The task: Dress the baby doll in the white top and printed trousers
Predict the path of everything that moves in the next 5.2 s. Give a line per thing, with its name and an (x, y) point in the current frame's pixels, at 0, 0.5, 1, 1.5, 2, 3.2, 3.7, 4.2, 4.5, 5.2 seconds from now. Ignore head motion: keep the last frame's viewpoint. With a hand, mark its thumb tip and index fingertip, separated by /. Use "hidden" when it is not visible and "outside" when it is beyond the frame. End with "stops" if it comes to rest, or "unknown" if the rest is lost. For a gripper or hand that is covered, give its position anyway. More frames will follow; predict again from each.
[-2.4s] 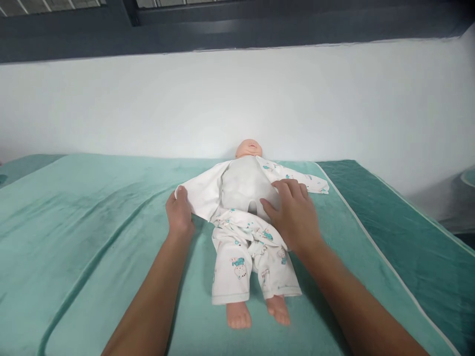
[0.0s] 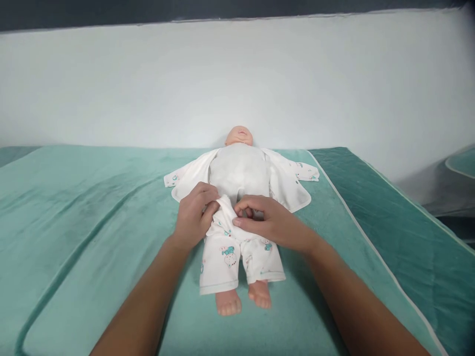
printed baby trousers: (240, 245) (241, 244) (241, 242) (241, 243) (241, 240) (244, 223) (245, 227) (242, 224) stops
left hand: (215, 200)/(219, 201) (216, 207)/(215, 210) (225, 197)/(231, 206) (231, 205)/(225, 208) (223, 194)/(218, 199) (219, 163)/(217, 168) (215, 195)/(215, 191) (223, 204)/(227, 194) (223, 201)/(225, 194) (214, 179)/(209, 171)
right hand: (233, 222)/(241, 225) (238, 217)/(245, 213) (243, 199)/(249, 203) (239, 201)/(240, 203) (246, 198)/(247, 199) (271, 175)/(273, 178) (268, 197)/(271, 191) (260, 195)/(263, 192) (260, 192)/(259, 193) (268, 180)/(272, 177)

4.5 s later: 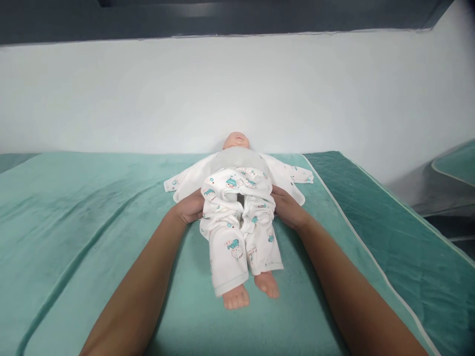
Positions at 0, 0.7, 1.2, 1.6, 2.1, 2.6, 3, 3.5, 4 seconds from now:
left hand: (223, 206)/(225, 198) (214, 184)/(209, 177) (218, 182)/(216, 182) (219, 182)/(214, 183) (220, 174)/(218, 175) (215, 165)/(212, 168) (219, 164)/(220, 166) (216, 156)/(214, 159) (217, 174)/(215, 175)
right hand: (258, 196)/(257, 197) (266, 184)/(270, 181) (267, 187)/(265, 179) (266, 184)/(264, 180) (262, 175)/(263, 178) (255, 167)/(260, 173) (256, 167)/(261, 172) (251, 153)/(259, 161) (266, 159)/(261, 168)

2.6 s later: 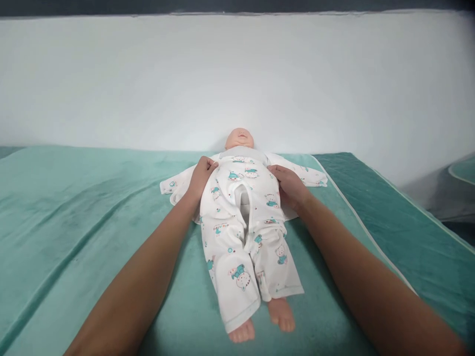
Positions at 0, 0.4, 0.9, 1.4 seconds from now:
left hand: (217, 165)/(214, 169) (223, 165)/(223, 167) (220, 155)/(217, 159) (220, 176)/(217, 177)
right hand: (265, 170)/(269, 176) (266, 170)/(271, 175) (259, 153)/(268, 163) (277, 160)/(270, 170)

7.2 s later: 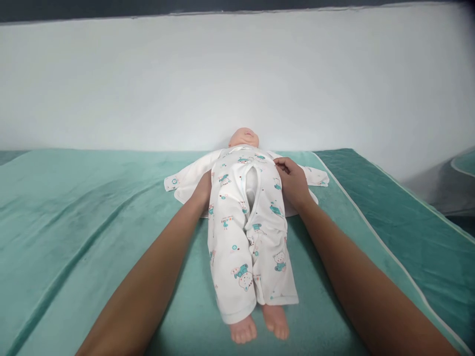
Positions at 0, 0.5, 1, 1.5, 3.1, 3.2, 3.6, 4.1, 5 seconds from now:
printed baby trousers: (249, 228) (248, 230) (244, 234) (243, 231) (245, 215) (245, 215) (246, 220) (246, 216) (248, 244)
left hand: (224, 171)/(229, 177) (213, 165)/(215, 165) (222, 160)/(223, 165) (222, 156)/(220, 161) (217, 182)/(218, 167) unknown
right hand: (274, 168)/(271, 165) (269, 170)/(266, 167) (258, 170)/(259, 166) (256, 159)/(257, 162) (269, 191)/(262, 171) (272, 187)/(260, 174) (269, 178)/(260, 163) (280, 193)/(273, 177) (234, 343)/outside

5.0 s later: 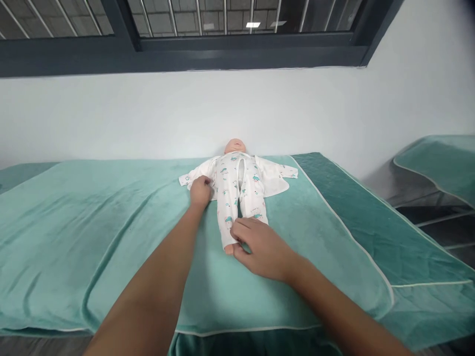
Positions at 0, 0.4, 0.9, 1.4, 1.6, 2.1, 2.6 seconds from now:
left hand: (206, 185)/(212, 182) (204, 185)/(211, 182) (204, 185)/(211, 183) (204, 182)/(209, 181) (205, 172)/(209, 170) (226, 154)/(223, 159) (220, 156)/(217, 160)
right hand: (234, 242)/(238, 246) (266, 241)/(258, 231) (268, 237)/(265, 240) (265, 190)/(266, 197) (251, 155)/(251, 157) (241, 152)/(245, 158) (241, 152)/(244, 156)

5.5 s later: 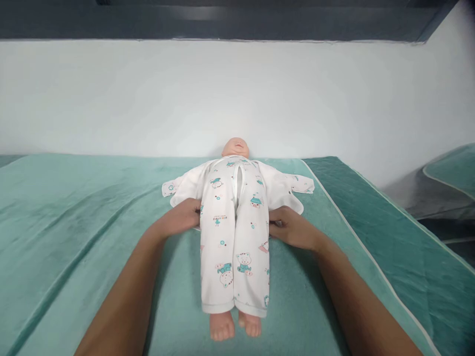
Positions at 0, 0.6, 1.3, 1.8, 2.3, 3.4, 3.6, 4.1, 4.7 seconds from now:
left hand: (199, 196)/(199, 196) (185, 195)/(180, 201) (234, 197)/(230, 202) (223, 171)/(231, 168) (231, 156)/(235, 158) (237, 154)/(235, 154) (239, 154)/(236, 155) (236, 162)/(235, 154) (233, 162)/(236, 166)
right hand: (267, 229)/(264, 238) (288, 197)/(295, 202) (251, 160)/(256, 169) (243, 154)/(248, 162) (243, 152)/(245, 160) (238, 159)/(236, 160) (236, 161)/(236, 164) (234, 164)/(235, 164) (238, 168)/(233, 167)

